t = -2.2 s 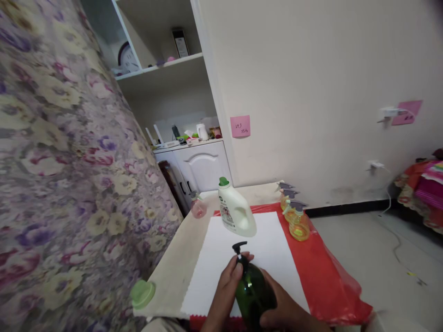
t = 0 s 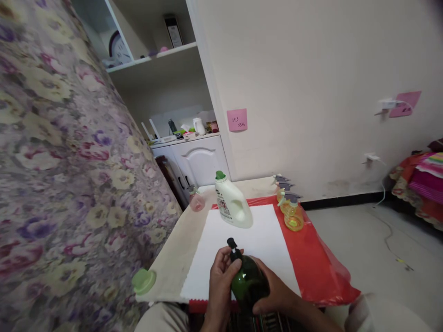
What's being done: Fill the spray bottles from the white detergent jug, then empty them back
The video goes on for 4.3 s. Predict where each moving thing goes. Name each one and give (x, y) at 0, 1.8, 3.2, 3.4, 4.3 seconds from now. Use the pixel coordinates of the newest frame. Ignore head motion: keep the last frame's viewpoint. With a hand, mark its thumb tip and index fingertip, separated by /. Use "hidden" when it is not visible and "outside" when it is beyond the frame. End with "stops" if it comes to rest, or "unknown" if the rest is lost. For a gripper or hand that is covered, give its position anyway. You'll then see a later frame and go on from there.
dark green bottle: (249, 285) hidden (245, 255) stops
black pump head with tube: (235, 253) (200, 241) stops
left hand: (238, 260)/(234, 250) (202, 243)/(197, 236) (203, 239)/(204, 236) stops

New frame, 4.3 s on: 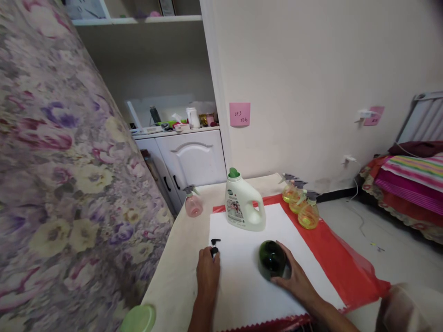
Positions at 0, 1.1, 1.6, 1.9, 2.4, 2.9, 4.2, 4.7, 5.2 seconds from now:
white detergent jug: (244, 203) (244, 203) (243, 206) (239, 205) (263, 182) (344, 242) (364, 262) (360, 259) (358, 257)
left hand: (216, 253)/(215, 249) (264, 294)/(254, 257) unknown
right hand: (273, 277)/(277, 243) (270, 212)/(269, 205) (252, 203)/(256, 211) (247, 198)/(252, 206) (280, 172)/(287, 188) (350, 225)/(361, 234) (341, 253)/(322, 228) (336, 251)/(319, 228) unknown

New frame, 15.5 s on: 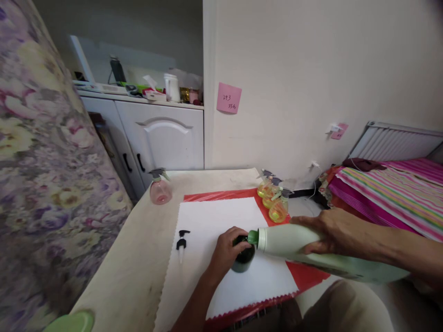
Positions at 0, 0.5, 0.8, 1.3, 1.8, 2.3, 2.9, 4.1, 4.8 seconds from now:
right hand: (303, 250)/(298, 233) (303, 249)/(298, 232) (304, 246)/(298, 230) (304, 248)/(299, 232) (305, 248)/(297, 231) (304, 248)/(297, 230) (304, 247)/(297, 231) (305, 252)/(295, 232) (315, 247)/(302, 222)

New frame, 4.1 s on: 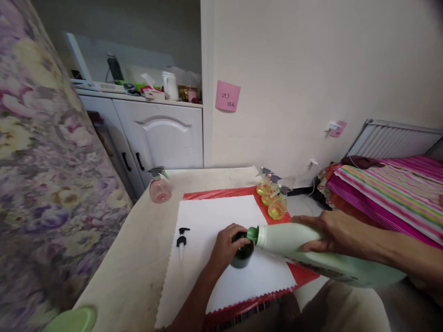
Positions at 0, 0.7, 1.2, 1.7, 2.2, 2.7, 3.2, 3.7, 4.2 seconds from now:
dark green bottle: (242, 252) (242, 250) (240, 249) (238, 251) (238, 251) (238, 251) (237, 251) (234, 271) (233, 271)
white detergent jug: (324, 254) (320, 253) (273, 215) (264, 218) stops
left hand: (249, 241)/(251, 235) (247, 243)/(249, 231) (241, 243)/(240, 228) (230, 240)/(228, 228) (199, 249)/(193, 243) (233, 259)/(221, 242) (249, 263)/(230, 236) (248, 285)/(224, 256) (189, 256)/(183, 250)
right hand: (303, 247)/(293, 228) (312, 242)/(300, 218) (287, 216)/(291, 199) (276, 224)/(280, 210) (281, 231)/(278, 222) (293, 234)/(298, 216) (251, 272)/(251, 239) (247, 292)/(245, 250) (248, 295)/(242, 250)

